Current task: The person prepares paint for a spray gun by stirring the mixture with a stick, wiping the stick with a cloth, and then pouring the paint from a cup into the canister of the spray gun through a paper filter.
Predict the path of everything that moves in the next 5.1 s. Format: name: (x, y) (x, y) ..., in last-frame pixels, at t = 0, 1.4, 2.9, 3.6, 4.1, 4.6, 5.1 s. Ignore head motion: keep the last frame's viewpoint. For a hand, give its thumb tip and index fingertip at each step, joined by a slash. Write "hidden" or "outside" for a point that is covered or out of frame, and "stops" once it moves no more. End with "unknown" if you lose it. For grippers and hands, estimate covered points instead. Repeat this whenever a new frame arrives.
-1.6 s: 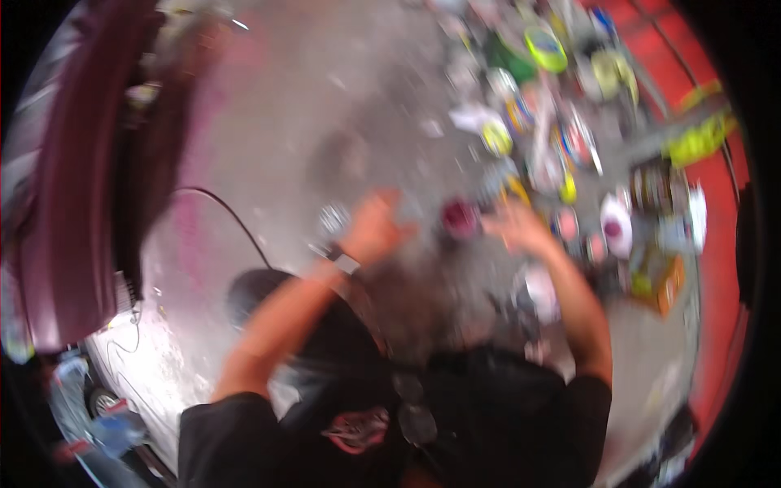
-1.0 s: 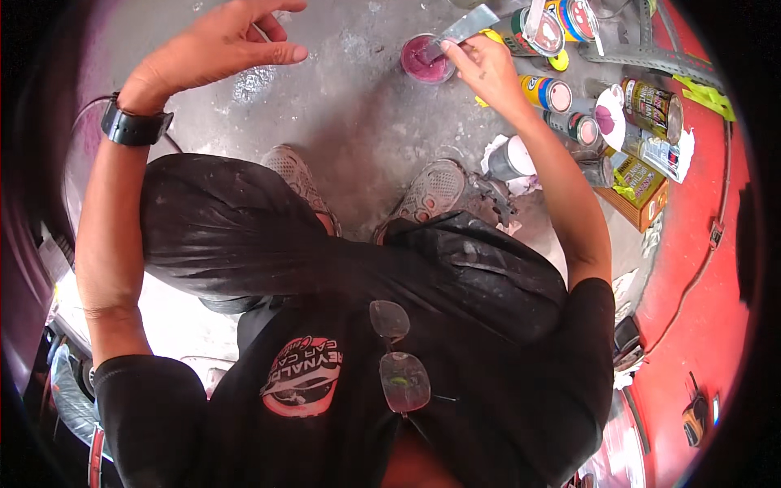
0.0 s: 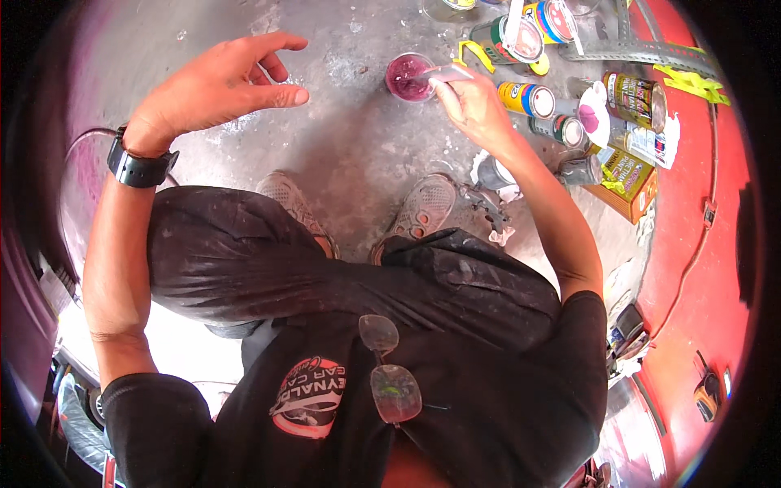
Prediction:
flat metal paint stirring stick: (439, 74) (442, 77) hidden (452, 87) (452, 73) stops
left hand: (306, 96)/(307, 43) (322, 96)/(314, 41) unknown
right hand: (433, 80)/(433, 78) (442, 78)/(435, 73) (423, 83)/(416, 73) (445, 94)/(440, 78) (446, 80)/(439, 73) (449, 76)/(442, 66) (447, 75)/(441, 66)

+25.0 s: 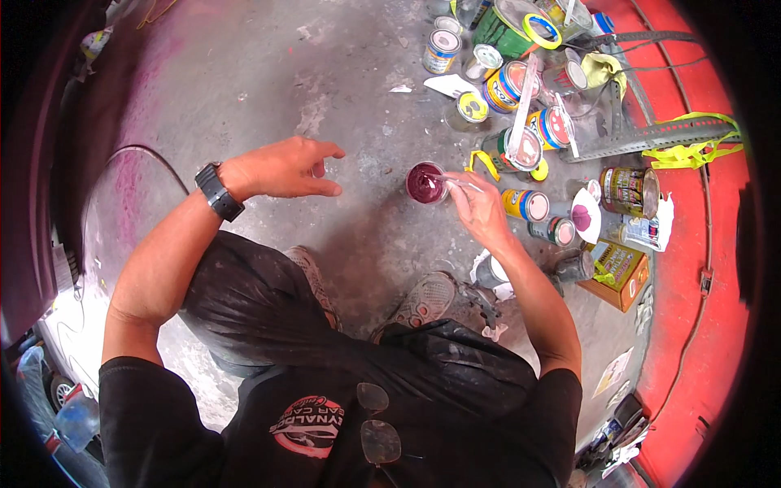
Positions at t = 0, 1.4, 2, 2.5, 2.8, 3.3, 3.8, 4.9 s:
flat metal paint stirring stick: (454, 181) (574, 212) (478, 184) (452, 177) (449, 181) (453, 181) (460, 183) (563, 198)
left hand: (338, 188)/(340, 152) (372, 195)/(373, 157) (359, 192)/(359, 156) (336, 190)/(335, 154) (341, 191)/(341, 156) (344, 192)/(344, 155) (346, 192)/(347, 156) (352, 197)/(349, 165)
right hand: (453, 183)/(449, 177) (622, 242)/(612, 223) (467, 188)/(461, 193) (448, 185)/(444, 182) (445, 185)/(443, 182) (448, 184)/(447, 180) (454, 189)/(450, 185) (601, 221)/(590, 207)

